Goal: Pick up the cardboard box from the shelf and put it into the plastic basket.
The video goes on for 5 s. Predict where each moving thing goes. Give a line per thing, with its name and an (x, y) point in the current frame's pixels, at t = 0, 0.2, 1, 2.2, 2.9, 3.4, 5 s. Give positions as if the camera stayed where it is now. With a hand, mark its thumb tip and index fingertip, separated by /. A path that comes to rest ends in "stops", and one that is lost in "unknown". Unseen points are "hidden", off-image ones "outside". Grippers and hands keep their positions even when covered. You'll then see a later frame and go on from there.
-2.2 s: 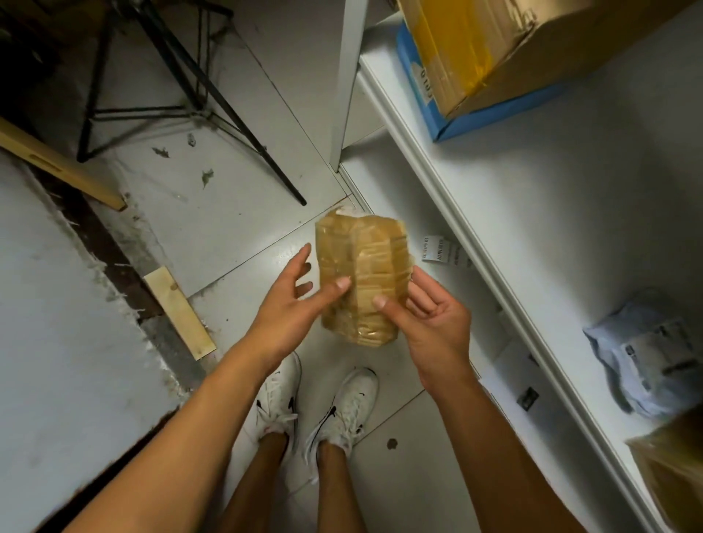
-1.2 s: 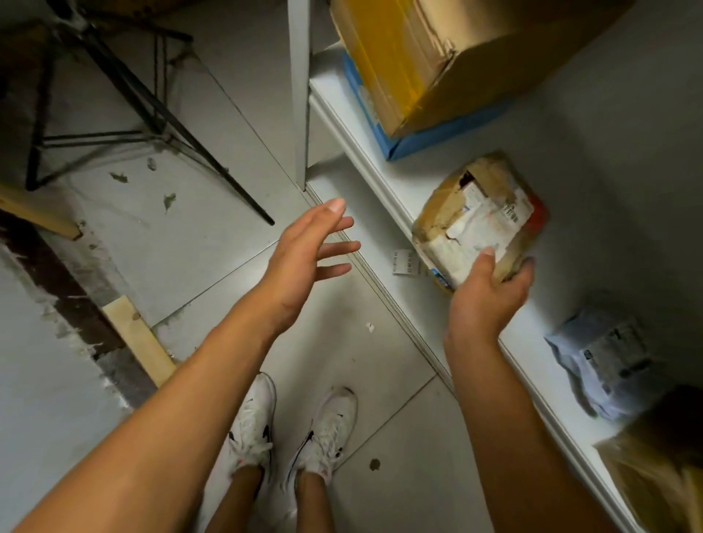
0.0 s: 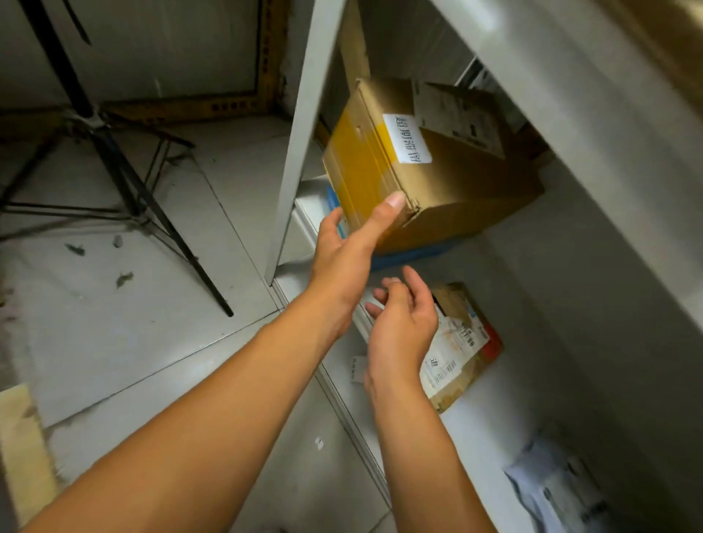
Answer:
cardboard box with yellow tape stripe: (431, 159) (432, 163) (421, 229) outside hidden hidden hidden
left hand: (405, 203)/(350, 204) (415, 184)/(350, 191) (387, 266)/(320, 225) outside unknown
right hand: (393, 284)/(405, 264) (391, 285)/(405, 265) (477, 266)/(436, 251) outside unknown

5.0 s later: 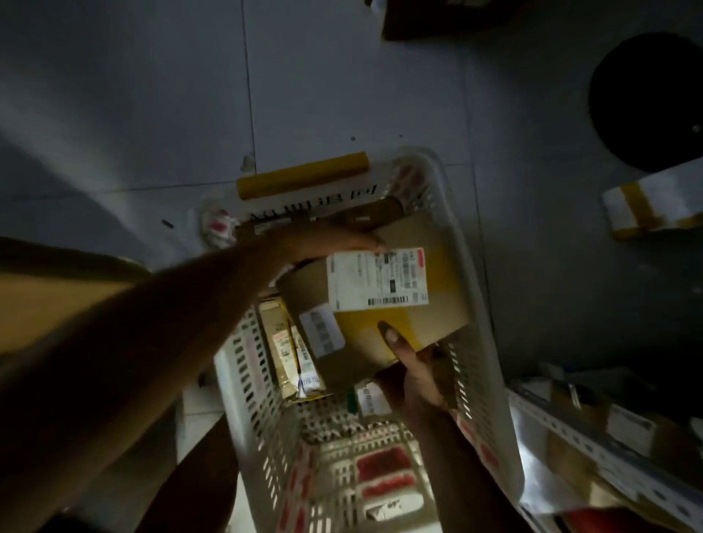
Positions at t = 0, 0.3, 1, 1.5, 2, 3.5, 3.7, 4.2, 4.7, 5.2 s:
cardboard box with yellow tape stripe: hidden hidden (386, 225) (383, 237) (378, 239) stops

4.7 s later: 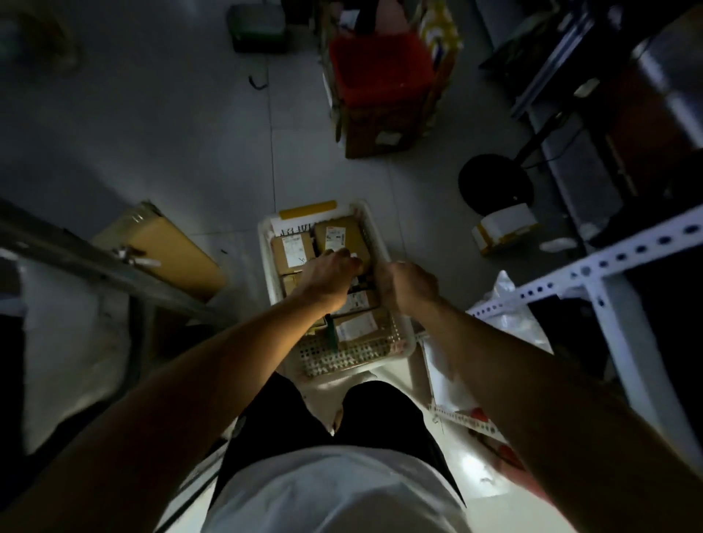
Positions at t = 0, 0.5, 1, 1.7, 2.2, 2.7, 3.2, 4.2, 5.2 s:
left hand: (335, 284)/(361, 263) (456, 439)/(487, 436) outside outside outside outside outside outside outside
right hand: (385, 286)/(381, 279) (503, 486)/(501, 452) outside outside outside outside outside outside outside

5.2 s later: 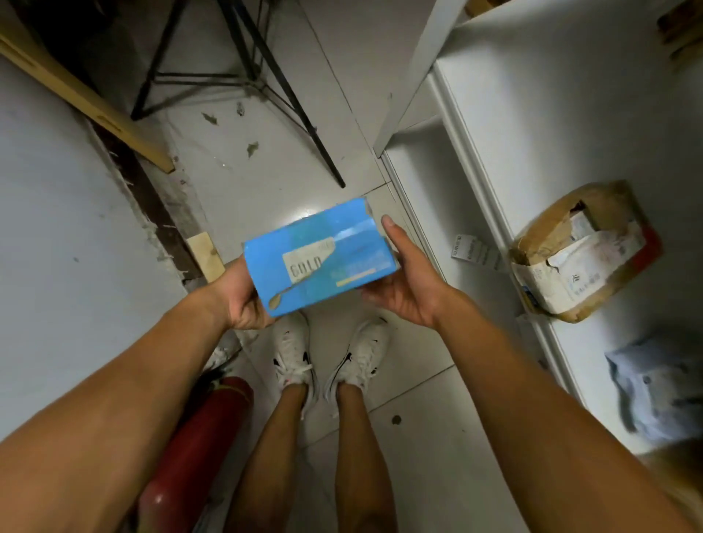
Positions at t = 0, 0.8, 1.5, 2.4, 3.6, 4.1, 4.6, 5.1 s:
blue box: (321, 256) (354, 235) (477, 118) outside stops
left hand: (293, 249)/(309, 269) (317, 261)/(322, 225) (368, 171)/(386, 157) (471, 104)/(501, 100) unknown
right hand: (379, 220)/(351, 254) (437, 224)/(379, 234) (493, 193)/(483, 184) (573, 115)/(576, 99) unknown

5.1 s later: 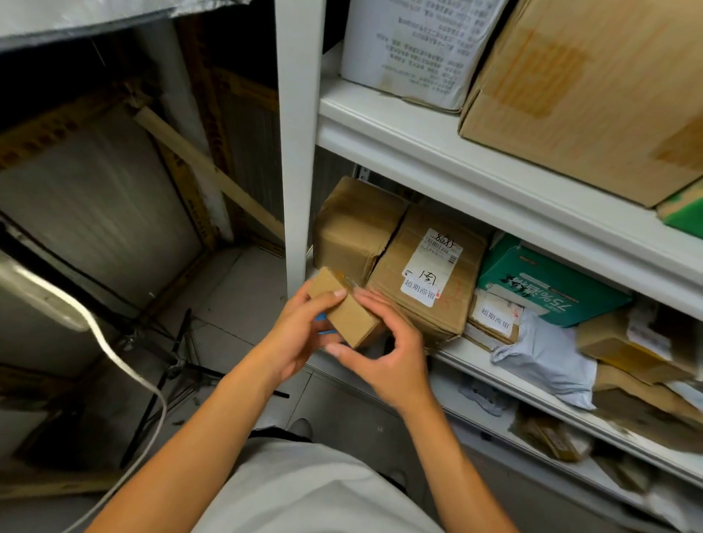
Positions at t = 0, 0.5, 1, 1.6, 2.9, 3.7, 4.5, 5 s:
small orange-taped box: (345, 307) (383, 289) (444, 271) (473, 282) stops
cube-shaped cardboard box with handwritten numbers: (357, 229) (357, 229) (364, 223) (361, 228) (325, 294) (320, 304) (325, 357) (332, 331)
left hand: (346, 294)/(346, 283) (347, 296)/(348, 272) (396, 251)/(363, 206) (396, 219)/(372, 185) (273, 263)/(301, 273) (269, 295)/(312, 288) (272, 295)/(309, 333) (287, 339)/(308, 297)
right hand: (334, 340)/(354, 293) (372, 319)/(410, 286) (408, 286)/(464, 269) (354, 319)/(352, 308) (349, 321)/(389, 264) (354, 364)/(393, 267) (351, 343)/(354, 287) (363, 341)/(356, 320)

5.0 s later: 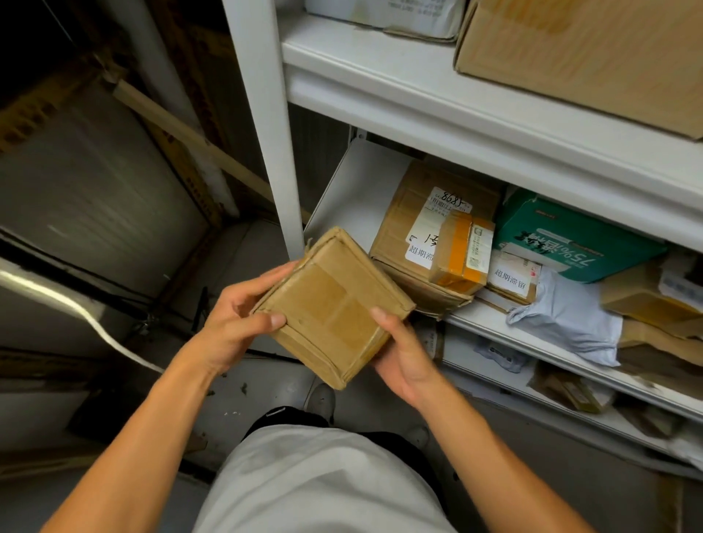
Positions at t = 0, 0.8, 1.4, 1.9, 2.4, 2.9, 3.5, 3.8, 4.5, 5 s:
small orange-taped box: (462, 252) (462, 252) (462, 252) (462, 252) (462, 252) (477, 253) (357, 176) (351, 175) stops
cube-shaped cardboard box with handwritten numbers: (333, 307) (349, 272) (382, 202) (368, 179) (360, 194) (355, 195) (345, 222) stops
larger cardboard box with handwritten white label: (434, 233) (434, 233) (434, 233) (434, 233) (434, 233) (434, 233) (434, 233) (458, 255) (449, 290) (446, 312)
left hand: (284, 321)/(304, 275) (284, 279)/(286, 244) (382, 251)/(336, 182) (347, 169)/(348, 157) (336, 181)/(338, 186) (361, 213)/(333, 187) (351, 274)/(352, 267) (362, 259)/(366, 260) (374, 262)/(372, 275) (372, 308)/(370, 281)
right hand: (363, 317)/(360, 293) (355, 315)/(407, 246) (390, 229)/(450, 195) (362, 193)/(403, 158) (365, 230)/(379, 196) (433, 257)/(475, 240) (320, 201)/(364, 170) (400, 232)/(427, 209) (469, 305)/(468, 311) (464, 307)/(452, 308)

